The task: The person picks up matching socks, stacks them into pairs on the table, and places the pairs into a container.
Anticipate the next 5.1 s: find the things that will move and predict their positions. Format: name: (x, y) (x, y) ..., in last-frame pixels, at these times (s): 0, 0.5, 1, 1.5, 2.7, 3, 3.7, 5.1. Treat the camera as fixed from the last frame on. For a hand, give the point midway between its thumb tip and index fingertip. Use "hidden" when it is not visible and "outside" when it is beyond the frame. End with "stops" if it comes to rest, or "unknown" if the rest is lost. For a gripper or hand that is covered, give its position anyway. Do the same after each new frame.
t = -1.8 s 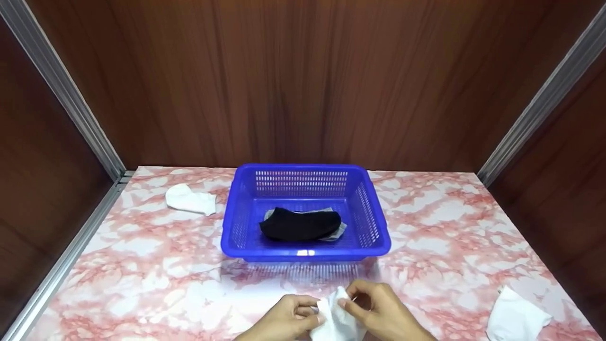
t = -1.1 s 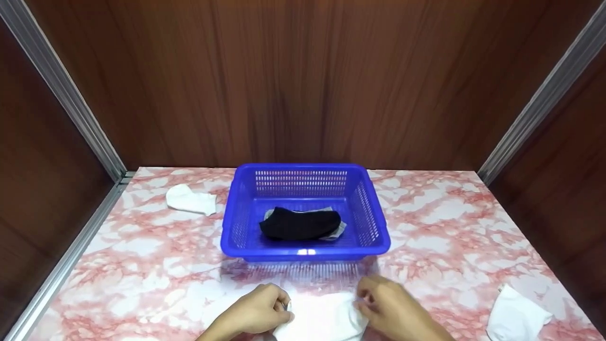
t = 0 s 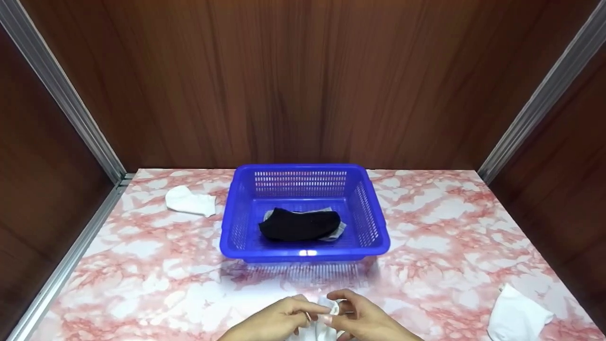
pair of white ankle socks: (320, 324) (328, 319) (328, 319) (320, 317) (316, 317) (317, 316) (320, 305) (310, 221)
left hand: (324, 312) (335, 306) (321, 312) (307, 311) (286, 318) (289, 306) (288, 291) (280, 213)
right hand: (331, 302) (332, 311) (346, 306) (351, 304) (352, 304) (354, 300) (361, 290) (345, 210)

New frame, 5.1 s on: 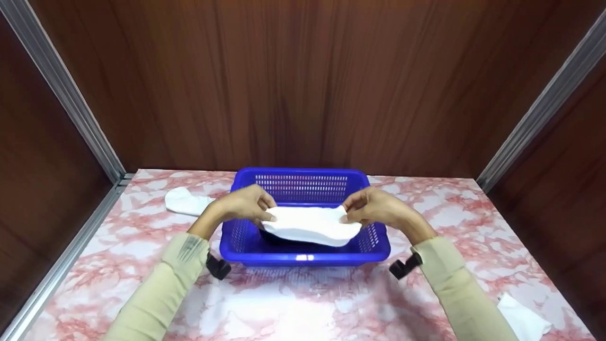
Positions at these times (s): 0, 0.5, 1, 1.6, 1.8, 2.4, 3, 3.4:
pair of white ankle socks: (311, 225) (304, 213) (302, 220) (303, 228) stops
left hand: (281, 216) (276, 209) (274, 216) (276, 219) (276, 220) (275, 222) (280, 211) (268, 182)
right hand: (346, 215) (336, 203) (332, 209) (333, 219) (334, 220) (335, 222) (334, 205) (349, 187)

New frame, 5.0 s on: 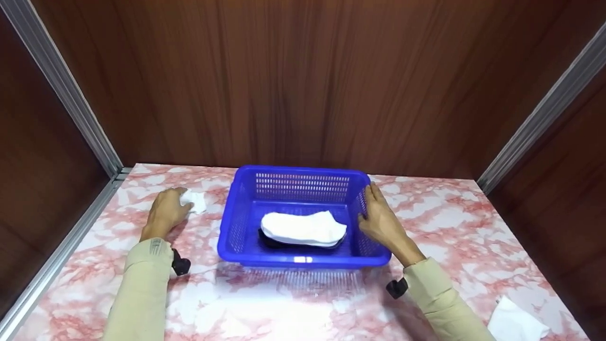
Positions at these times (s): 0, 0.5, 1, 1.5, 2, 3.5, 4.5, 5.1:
white ankle sock: (192, 201) (196, 194) (202, 190) (222, 204) (262, 249) (300, 328) (306, 331) (310, 334)
left hand: (195, 193) (197, 183) (203, 181) (222, 196) (263, 240) (297, 337) (294, 313) outside
right hand: (369, 196) (368, 197) (367, 196) (367, 194) (365, 204) (322, 329) (346, 319) (333, 325)

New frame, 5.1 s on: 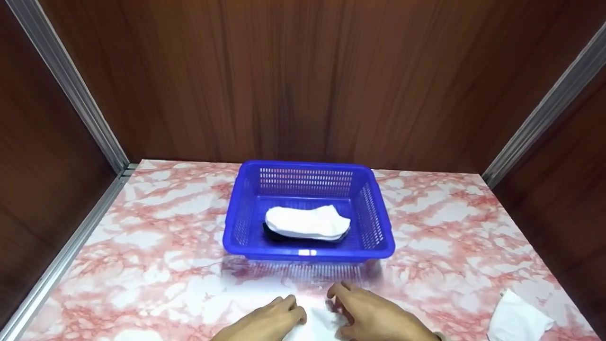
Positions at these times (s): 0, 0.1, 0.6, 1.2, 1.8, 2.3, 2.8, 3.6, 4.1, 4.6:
white ankle sock: (314, 325) (315, 326) (309, 324) (320, 305) (315, 318) stops
left hand: (312, 334) (311, 335) (303, 332) (297, 303) (289, 303) (286, 300) (285, 302) (285, 232) (264, 186) (259, 175)
right hand: (337, 317) (333, 324) (338, 336) (353, 300) (349, 302) (348, 320) (348, 321) (404, 284) (468, 284) (504, 301)

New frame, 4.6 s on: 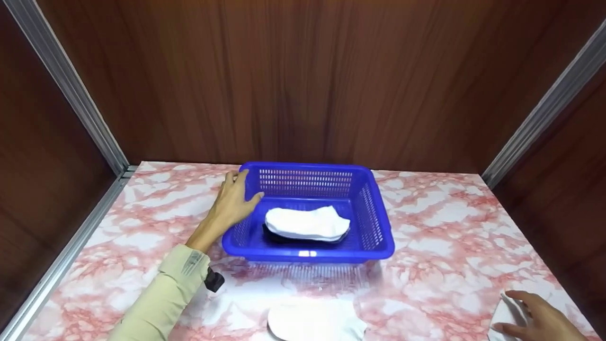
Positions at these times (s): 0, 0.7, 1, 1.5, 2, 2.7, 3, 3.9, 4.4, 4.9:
white ankle sock: (509, 317) (512, 320) (506, 317) (475, 311) (430, 314) (383, 336) (356, 337) (322, 330) (326, 332) (326, 337)
left hand: (259, 177) (248, 179) (248, 180) (248, 180) (248, 179) (249, 179) (260, 184) (320, 317) (323, 340) (323, 320)
right hand: (505, 301) (510, 304) (503, 302) (476, 295) (442, 285) (377, 300) (352, 312) (342, 314) (338, 322) (345, 331)

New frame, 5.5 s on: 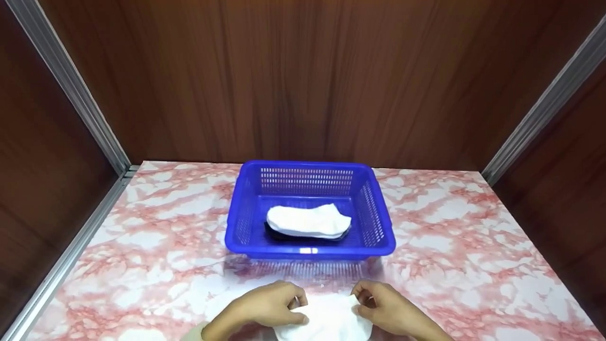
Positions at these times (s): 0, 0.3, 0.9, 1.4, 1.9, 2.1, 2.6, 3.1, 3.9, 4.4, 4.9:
white ankle sock: (325, 318) (322, 307) (316, 314) (317, 319) (321, 303) (322, 299) (323, 299) (325, 300) (329, 273) (330, 239) (320, 215)
left hand: (313, 310) (305, 289) (290, 301) (289, 311) (294, 291) stops
right hand: (356, 301) (358, 287) (350, 296) (352, 309) (351, 290) (354, 287) (355, 283) (355, 282) (367, 258) (368, 225) (358, 205)

